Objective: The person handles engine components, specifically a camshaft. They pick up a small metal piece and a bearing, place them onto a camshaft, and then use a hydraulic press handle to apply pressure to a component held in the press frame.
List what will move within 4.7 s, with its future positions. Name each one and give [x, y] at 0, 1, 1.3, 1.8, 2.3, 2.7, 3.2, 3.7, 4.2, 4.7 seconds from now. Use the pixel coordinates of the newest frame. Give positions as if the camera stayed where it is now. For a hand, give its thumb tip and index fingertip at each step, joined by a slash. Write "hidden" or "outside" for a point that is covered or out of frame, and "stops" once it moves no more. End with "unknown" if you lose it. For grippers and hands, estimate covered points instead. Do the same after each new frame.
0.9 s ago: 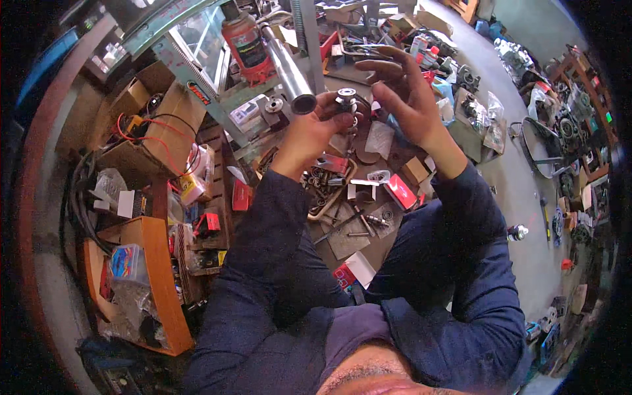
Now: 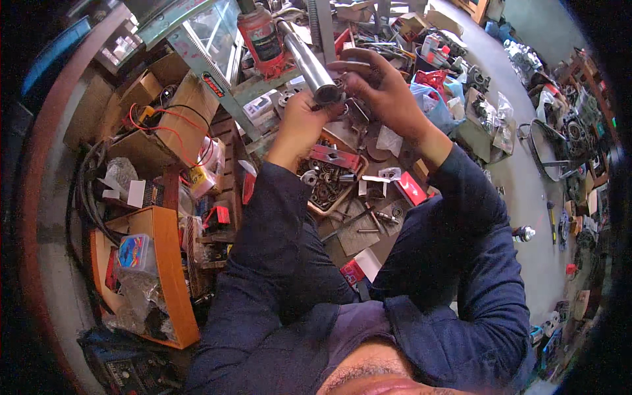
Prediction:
camshaft with bearing: [345, 97] [288, 99] [283, 102] [293, 99] [290, 99] [293, 99] [287, 102] [280, 99] stops
steel pipe press handle: [307, 62] [307, 62] [307, 62] [307, 62] [307, 62] [307, 62] [300, 47] [289, 14] outside outside
left hand: [342, 104]/[341, 91] [282, 103]/[278, 94] [286, 102]/[283, 94] [294, 95]/[291, 90] [291, 92]/[288, 88] [293, 91]/[289, 89] [295, 109]/[274, 93] [268, 103]/[260, 94] [222, 69]/[214, 63] [206, 78]/[191, 75]
right hand: [348, 76]/[345, 55] [277, 63]/[282, 67] [263, 67]/[274, 59] [275, 62]/[285, 55] [344, 62]/[339, 50] [332, 106]/[326, 52] [309, 82]/[312, 47] [299, 21]/[309, 6] outside outside

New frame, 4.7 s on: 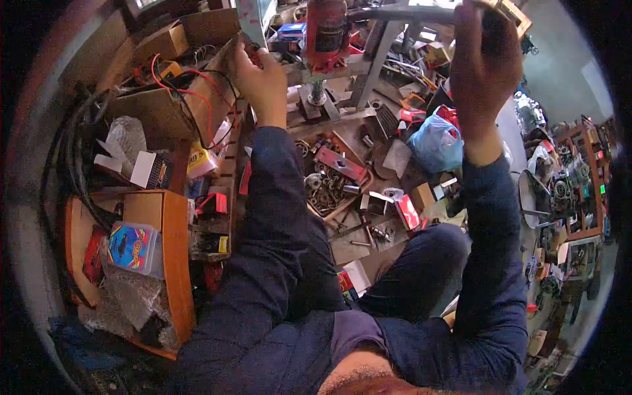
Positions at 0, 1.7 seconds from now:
left hand: [263, 48]/[244, 39] [271, 61]/[245, 42]
right hand: [457, 40]/[453, 24] [380, 150]/[378, 129]

